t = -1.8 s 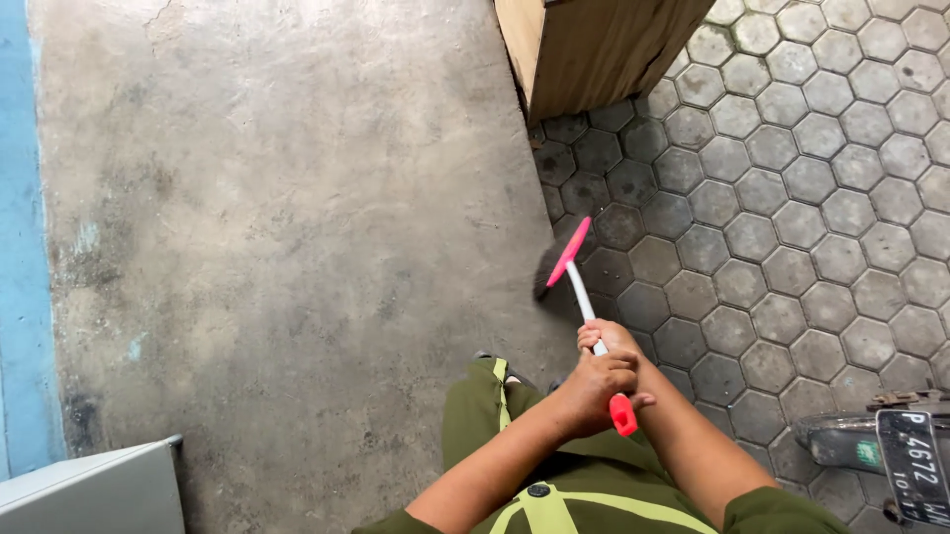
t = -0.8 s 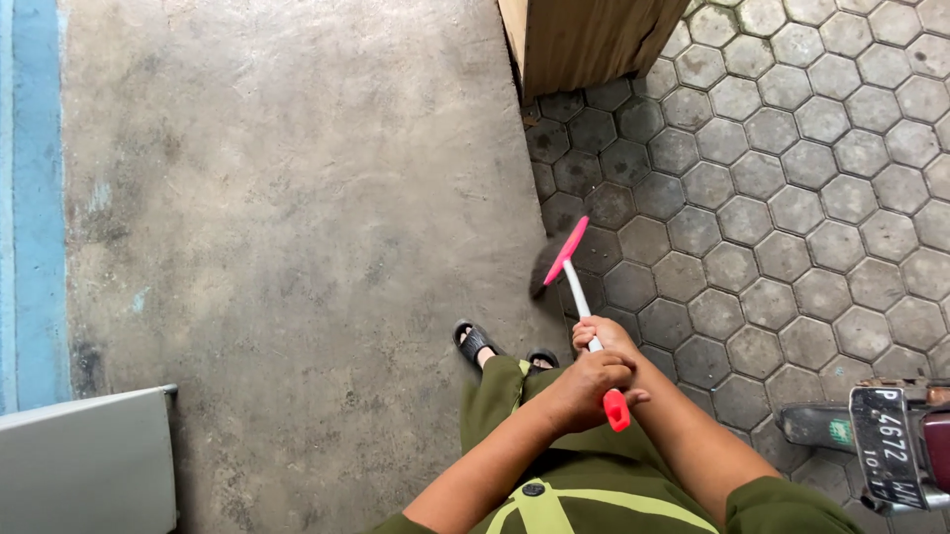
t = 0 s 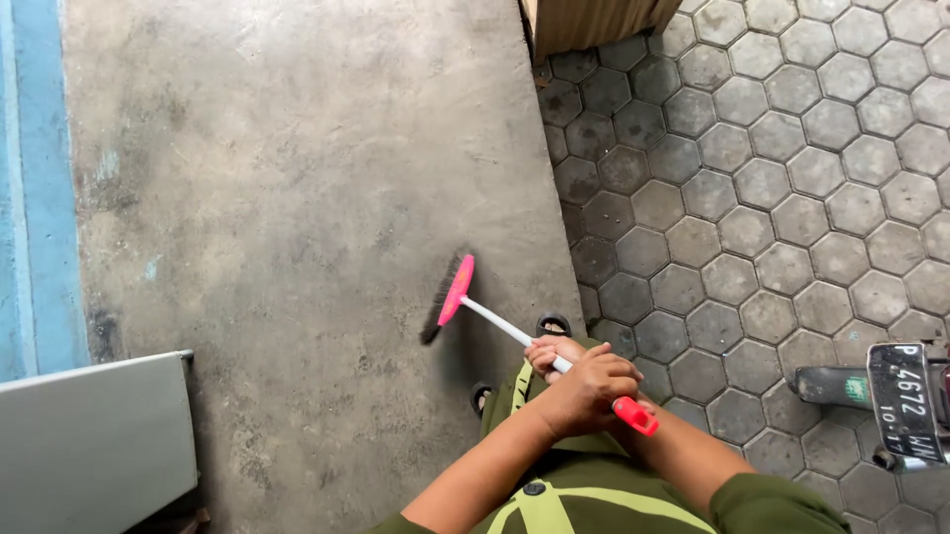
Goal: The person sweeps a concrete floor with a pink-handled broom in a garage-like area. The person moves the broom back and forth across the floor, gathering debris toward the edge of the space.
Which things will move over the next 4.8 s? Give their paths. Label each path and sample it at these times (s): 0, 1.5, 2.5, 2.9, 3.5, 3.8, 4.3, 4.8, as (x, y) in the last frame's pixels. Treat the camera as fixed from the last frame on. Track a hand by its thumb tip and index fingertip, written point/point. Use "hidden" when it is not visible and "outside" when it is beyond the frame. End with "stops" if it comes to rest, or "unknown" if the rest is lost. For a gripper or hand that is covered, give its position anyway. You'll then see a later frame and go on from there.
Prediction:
pink broom with white handle: (511, 329) (566, 353) (599, 381) (532, 409) (610, 416) (540, 440) (497, 466) (555, 444)
left hand: (632, 411)/(636, 401) (632, 496)/(602, 484) outside/(634, 517) outside outside outside outside outside
right hand: (530, 340)/(538, 345) (565, 374)/(575, 381) (591, 398)/(599, 405) (548, 422)/(550, 429) (596, 427)/(602, 436) (547, 446)/(549, 451) (515, 474)/(511, 473) (561, 457)/(563, 461)

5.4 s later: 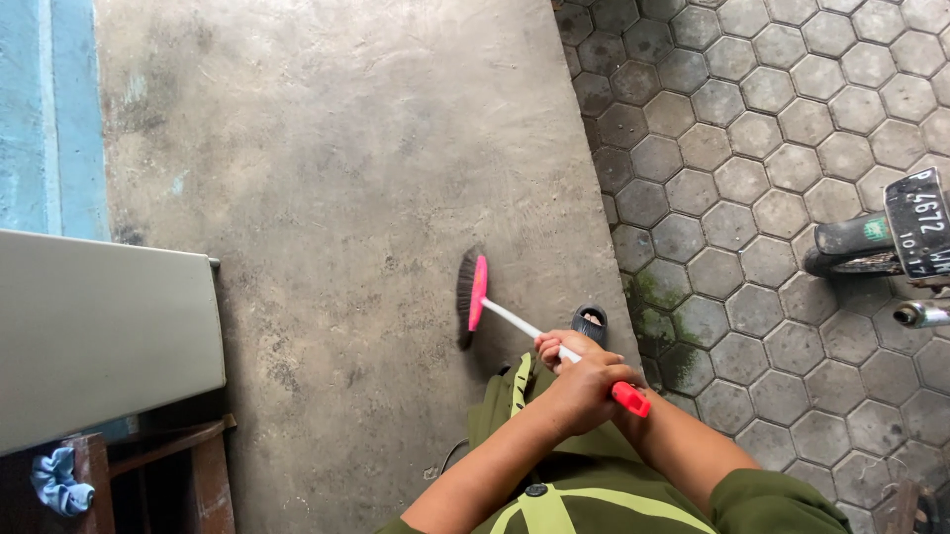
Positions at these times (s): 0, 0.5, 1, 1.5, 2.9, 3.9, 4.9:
pink broom with white handle: (521, 323) (580, 298) (527, 318) (594, 305) (581, 331) (624, 352) (637, 355)
left hand: (627, 393)/(642, 390) (653, 409)/(664, 403) (635, 414)/(659, 405) (659, 417)/(668, 412) (667, 466)/(701, 464) (715, 500)/(750, 491) (719, 490)/(745, 483)
right hand: (538, 338)/(539, 339) (581, 322)/(586, 323) (543, 336)/(538, 337) (589, 326)/(589, 327) (592, 357)/(589, 361) (629, 378)/(630, 382) (630, 372)/(629, 374)

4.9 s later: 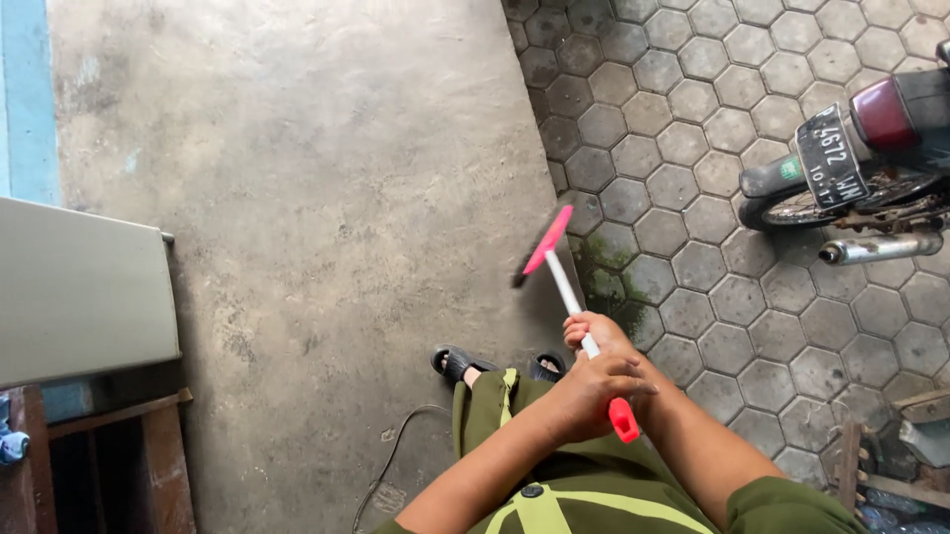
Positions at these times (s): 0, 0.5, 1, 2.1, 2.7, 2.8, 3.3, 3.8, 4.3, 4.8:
pink broom with white handle: (568, 294) (533, 306) (556, 289) (557, 296) (556, 318) (571, 308) (533, 296) (530, 304) (517, 285) (502, 290)
left hand: (633, 403)/(654, 393) (612, 399)/(635, 382) (605, 393)/(625, 388) (620, 418)/(637, 415) (627, 412)/(651, 404) (633, 417)/(650, 404) (603, 407)/(633, 404) (604, 395)/(624, 389) (575, 400)/(596, 398) (579, 375)/(596, 363)
right hand: (570, 318)/(570, 319) (545, 326)/(545, 326) (558, 314)/(558, 315) (560, 322)/(563, 326) (562, 337)/(565, 336) (572, 332)/(576, 331) (542, 324)/(548, 322) (541, 326)/(544, 325) (527, 312)/(530, 315) (518, 307)/(519, 308)

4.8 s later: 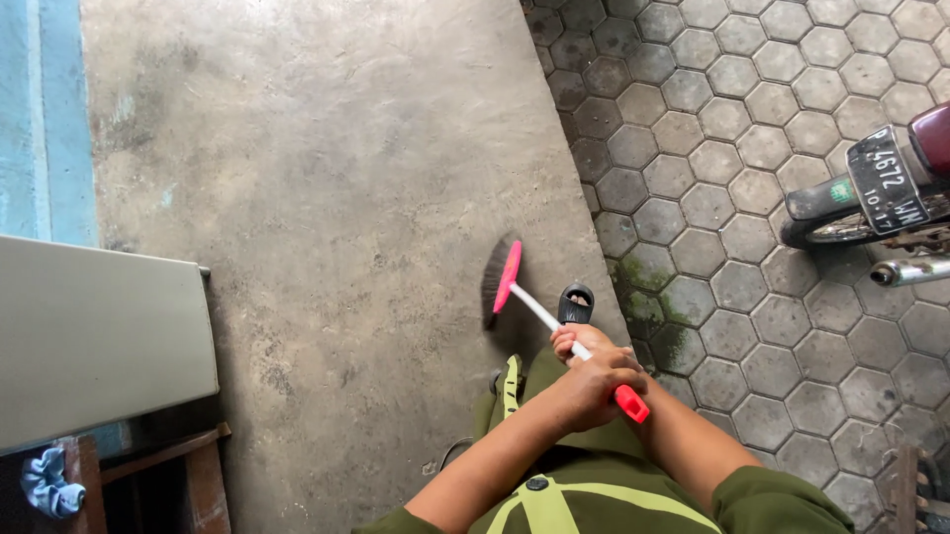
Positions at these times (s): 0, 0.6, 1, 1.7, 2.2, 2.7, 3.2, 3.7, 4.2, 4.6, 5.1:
pink broom with white handle: (543, 314) (527, 261) (525, 264) (516, 247) (555, 231) (543, 217) (529, 221) (555, 187) (496, 216) (545, 191) (480, 185)
left hand: (631, 402)/(648, 390) (612, 364)/(629, 361) (621, 328)/(627, 319) (611, 332)/(624, 321) (632, 313)/(645, 299) (600, 296)/(626, 286) (608, 290)/(628, 272) (599, 286)/(618, 275) (596, 270)/(604, 256) (620, 278)/(609, 268) (585, 215)/(587, 209)
right hand: (556, 330)/(557, 331) (541, 292)/(544, 294) (538, 286)/(541, 287) (530, 273)/(532, 275) (561, 259)/(563, 261) (547, 248)/(562, 247) (538, 247)/(544, 247) (555, 227)/(562, 228) (511, 241)/(519, 239) (548, 230)/(554, 232) (497, 217)/(507, 213)

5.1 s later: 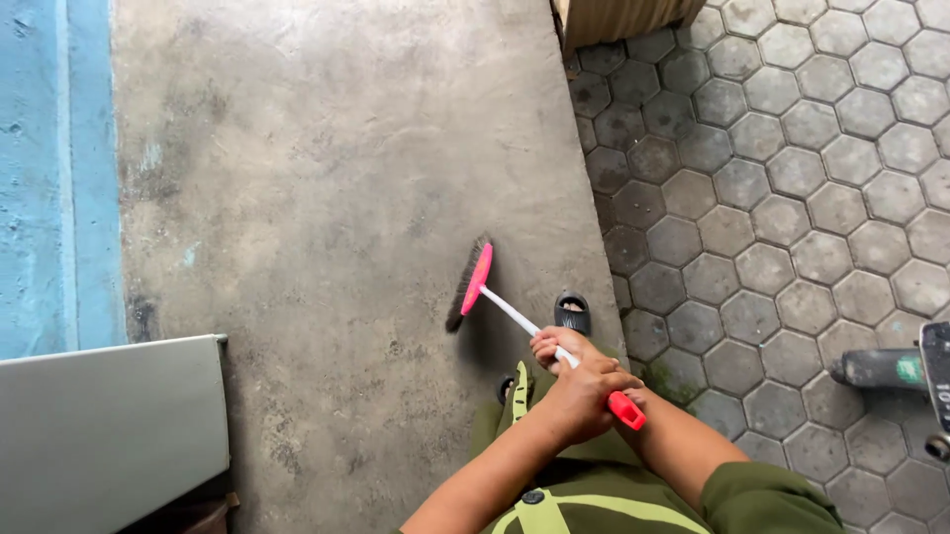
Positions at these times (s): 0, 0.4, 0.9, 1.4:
pink broom with white handle: (521, 319) (575, 262) (519, 249) (588, 217)
left hand: (639, 400)/(640, 389) (651, 362)/(653, 346) (648, 316)/(639, 313) (658, 301)/(664, 290)
right hand: (533, 337)/(544, 336) (578, 297)/(588, 297) (536, 279)/(541, 276) (587, 257)/(598, 256)

